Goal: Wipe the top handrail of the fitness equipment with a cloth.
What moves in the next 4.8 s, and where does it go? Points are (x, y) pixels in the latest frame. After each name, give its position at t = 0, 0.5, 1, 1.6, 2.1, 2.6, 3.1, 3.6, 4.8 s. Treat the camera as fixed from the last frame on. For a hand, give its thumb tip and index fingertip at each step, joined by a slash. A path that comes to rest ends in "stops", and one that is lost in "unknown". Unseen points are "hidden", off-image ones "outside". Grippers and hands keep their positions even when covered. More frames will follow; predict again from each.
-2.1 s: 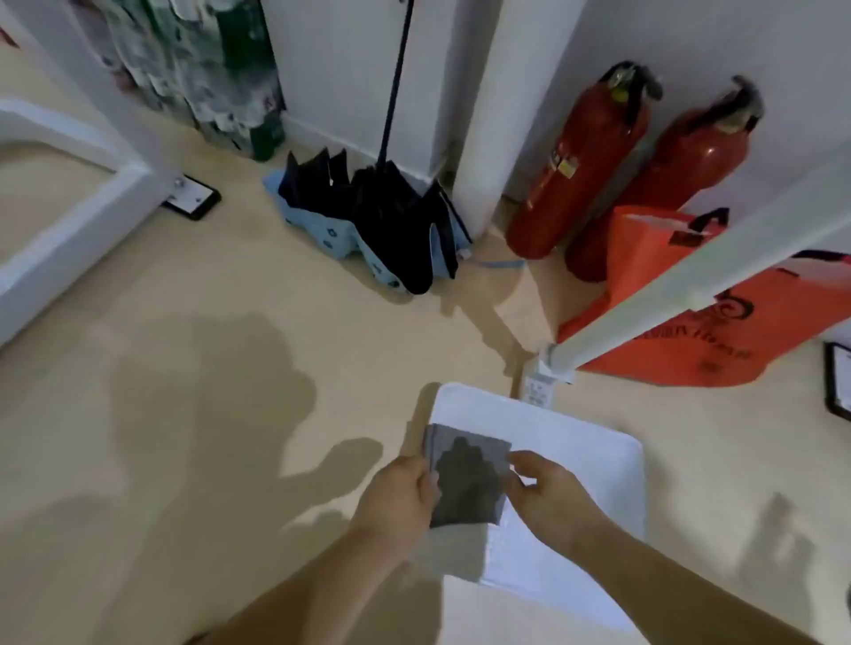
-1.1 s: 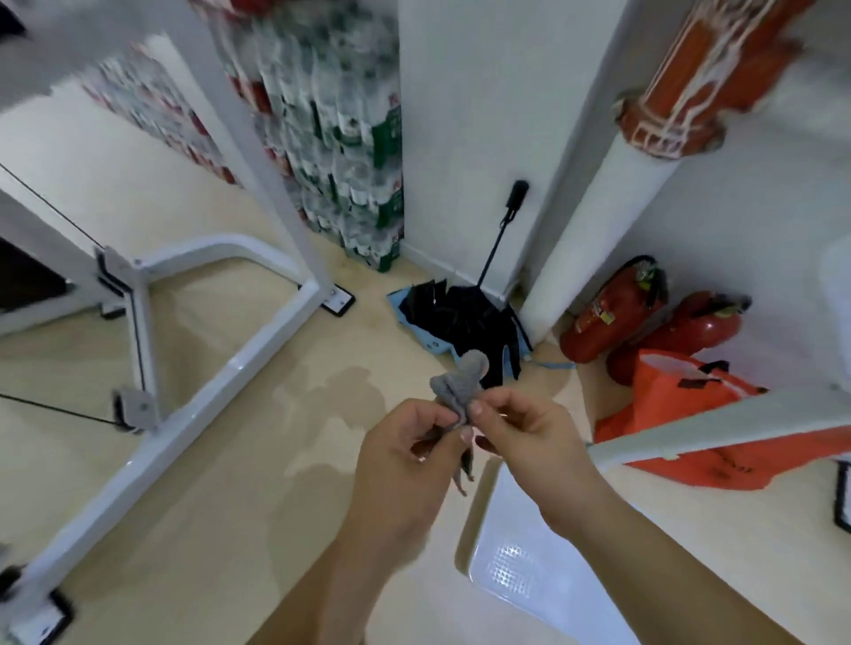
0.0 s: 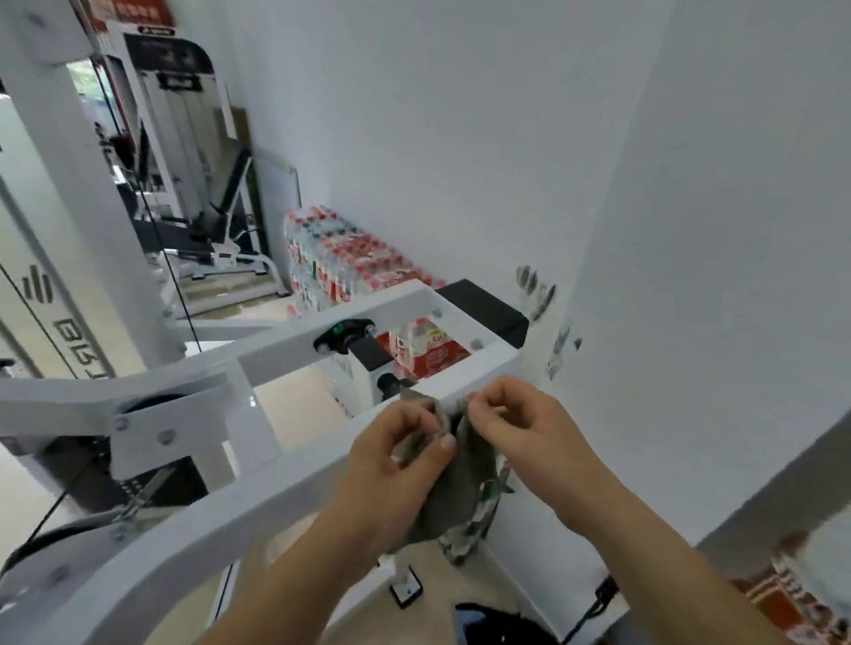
gray cleaning cloth: (455, 468) (439, 309) (433, 288) (456, 291) (459, 310) (456, 310) (474, 331) (437, 290) (465, 311)
left hand: (450, 438)/(442, 439) (442, 311)/(428, 283) (450, 302)/(442, 286) (465, 289)/(482, 301) (464, 293)/(450, 309) (466, 297)/(464, 307) (488, 320)/(465, 326) (441, 288)/(447, 293) (467, 300)/(478, 315)
right hand: (466, 408)/(475, 426) (449, 274)/(459, 272) (465, 283)/(457, 288) (468, 277)/(458, 288) (464, 288)/(458, 288) (471, 280)/(458, 287) stops

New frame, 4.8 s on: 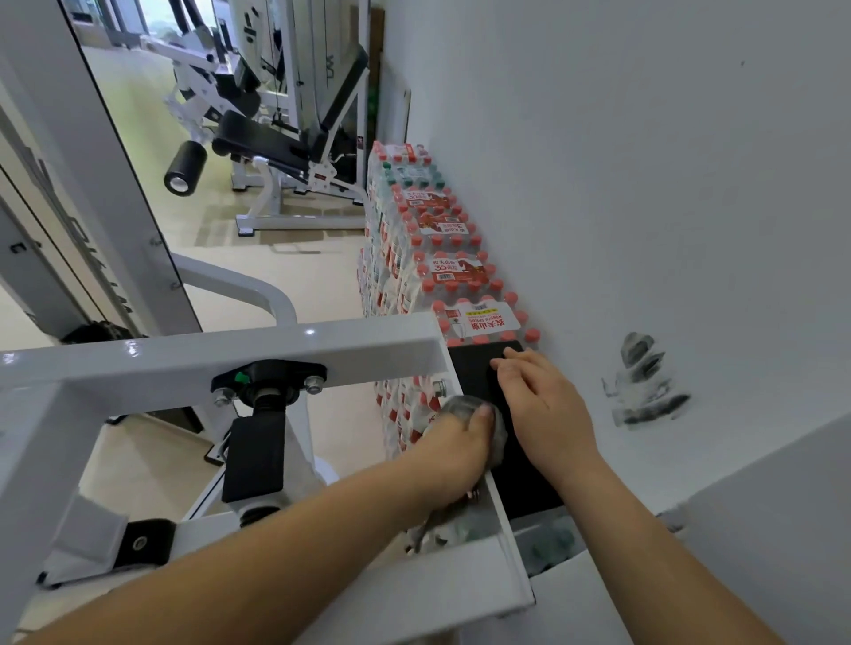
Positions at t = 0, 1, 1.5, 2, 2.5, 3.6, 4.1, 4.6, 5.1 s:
gray cleaning cloth: (476, 422) (495, 560) (504, 554) (487, 545) (488, 542) (389, 336) (373, 334) (371, 334) (348, 329)
left hand: (486, 403)/(500, 437) (502, 529)/(489, 536) (547, 588)/(491, 531) (527, 580)/(471, 547) (508, 573)/(472, 551) (396, 331)/(397, 295) (380, 324)/(370, 318) (369, 334)/(378, 297) (349, 318)/(359, 298)
right hand: (507, 364)/(486, 360) (504, 457)/(491, 411) (501, 460)/(492, 408) (500, 459)/(491, 406) (499, 444)/(490, 408) (461, 335)/(462, 349) (459, 334)/(457, 359) (455, 332)/(457, 360) (444, 324)/(462, 351)

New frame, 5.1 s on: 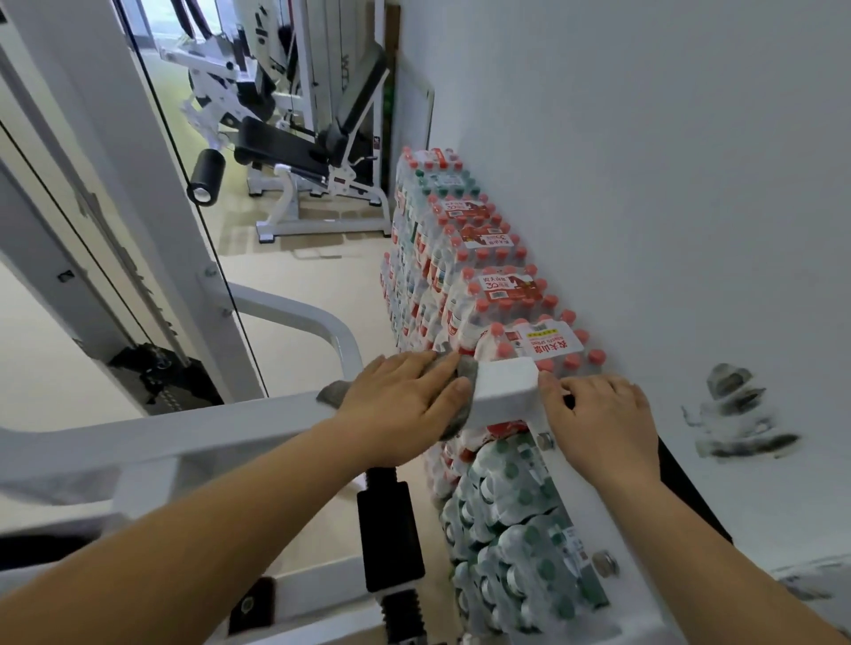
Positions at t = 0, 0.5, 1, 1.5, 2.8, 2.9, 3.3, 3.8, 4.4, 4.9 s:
gray cleaning cloth: (455, 386) (402, 382) (287, 412) (257, 418) (545, 432) (550, 441) (604, 508) outside outside outside
left hand: (465, 380)/(456, 347) (407, 384)/(406, 353) (285, 407)/(297, 373) (248, 405)/(263, 375) (554, 428)/(567, 452) (589, 445)/(538, 437) (598, 472)/(601, 496) outside outside outside
right hand: (551, 375)/(558, 395) (547, 379)/(559, 378) (361, 390)/(371, 384) (372, 411)/(377, 396) (610, 446)/(588, 431) (651, 483)/(620, 458) (665, 519)/(630, 470) (684, 577)/(651, 539) outside outside

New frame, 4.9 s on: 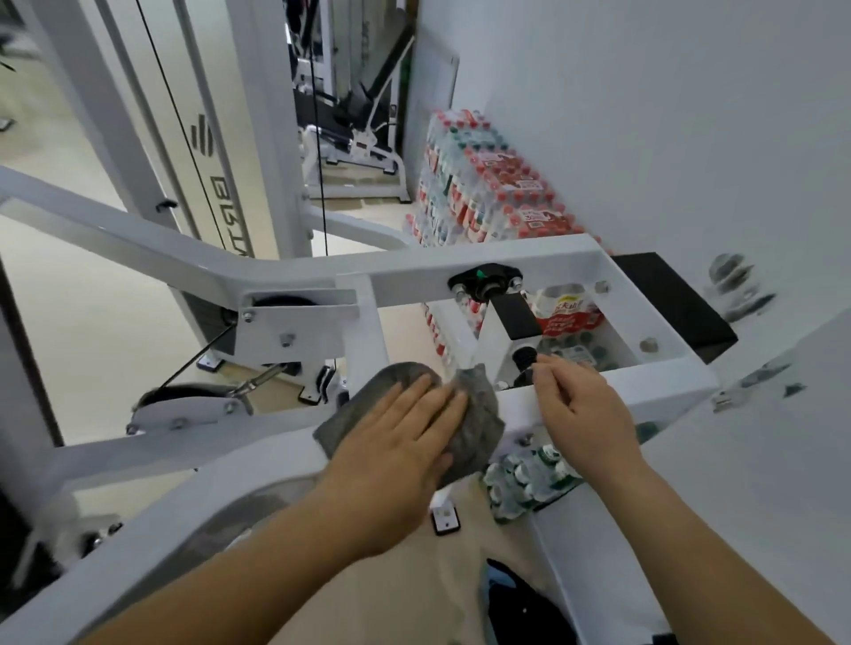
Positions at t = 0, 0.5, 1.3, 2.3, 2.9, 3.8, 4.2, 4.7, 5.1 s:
gray cleaning cloth: (432, 412) (412, 410) (619, 394) (630, 397) (596, 399) (588, 400) (682, 382) (663, 393) (458, 423)
left hand: (450, 447)/(461, 386) (437, 436)/(443, 379) (620, 398)/(631, 388) (573, 374)/(593, 356) (571, 370)/(587, 349) (514, 366)/(542, 343) (579, 357)/(619, 346) (543, 357)/(571, 345) (405, 387)/(447, 373)
right hand: (540, 374)/(528, 376) (531, 381)/(530, 380) (649, 419)/(626, 400) (625, 396)/(656, 401) (583, 399)/(627, 411) (577, 404)/(620, 410) (684, 383)/(722, 397) (655, 397)/(683, 410) (417, 428)/(485, 443)

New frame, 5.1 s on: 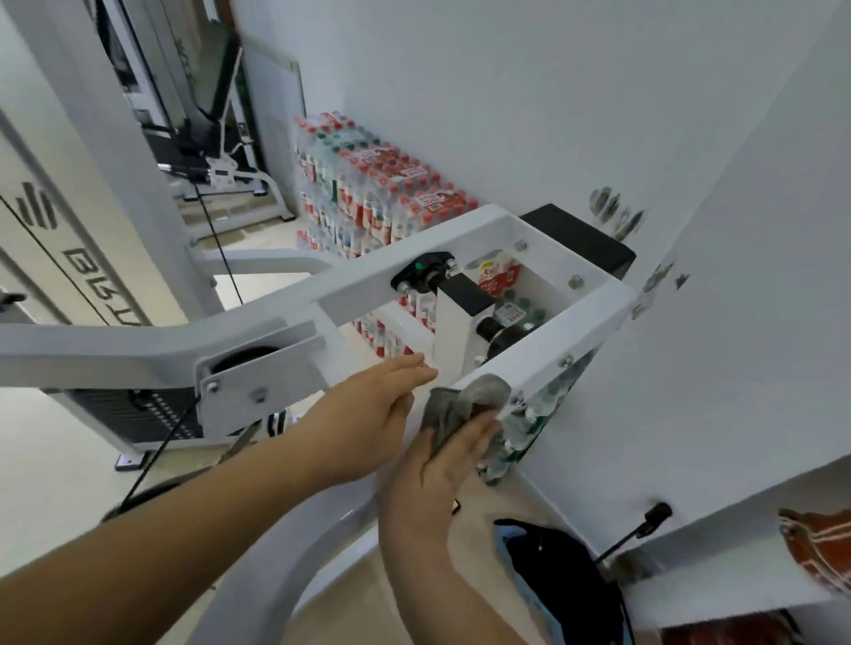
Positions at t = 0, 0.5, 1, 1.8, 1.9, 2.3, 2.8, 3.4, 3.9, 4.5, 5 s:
gray cleaning cloth: (464, 406) (446, 432) (473, 406) (356, 312) (327, 361) (350, 369) (360, 376) (367, 335) (444, 219) (493, 211) (481, 193)
left hand: (407, 393)/(438, 366) (313, 453)/(338, 418) (285, 458)/(320, 420) (359, 335)/(353, 281) (394, 375)/(388, 331) (418, 371)/(409, 343) (416, 349)/(406, 340) (385, 315)/(391, 293) (470, 211)/(461, 194) (500, 210)/(493, 189) (495, 191)/(491, 176)
right hand: (429, 425)/(495, 413) (404, 434)/(463, 440) (435, 421)/(497, 412) (396, 302)/(390, 328) (420, 298)/(411, 307) (434, 292)/(433, 274) (435, 290)/(430, 281) (442, 272)/(438, 300) (496, 202)/(491, 203) (518, 195)/(507, 185) (527, 184)/(515, 184)

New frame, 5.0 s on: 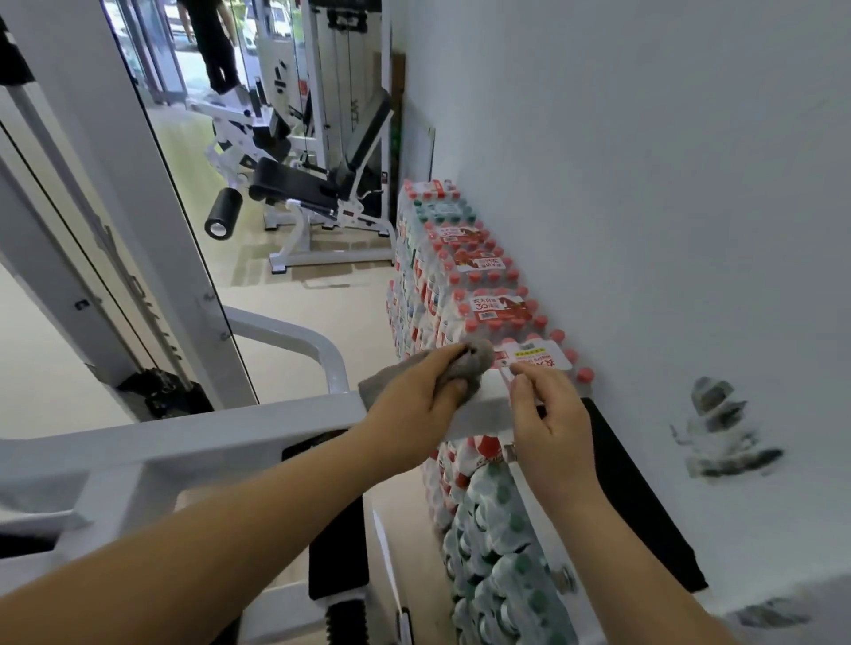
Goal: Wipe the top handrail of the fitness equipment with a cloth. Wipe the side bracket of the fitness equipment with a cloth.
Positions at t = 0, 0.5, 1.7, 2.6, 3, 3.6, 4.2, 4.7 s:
gray cleaning cloth: (445, 368) (452, 453) (443, 407) (120, 432) outside outside outside outside
left hand: (464, 374)/(473, 344) (436, 400)/(459, 381) (297, 407)/(317, 365) (50, 397)/(89, 358) outside outside outside outside
right hand: (522, 377)/(506, 369) (500, 407)/(493, 391) (415, 387)/(466, 432) (74, 449)/(90, 428) outside/(21, 401) outside outside outside

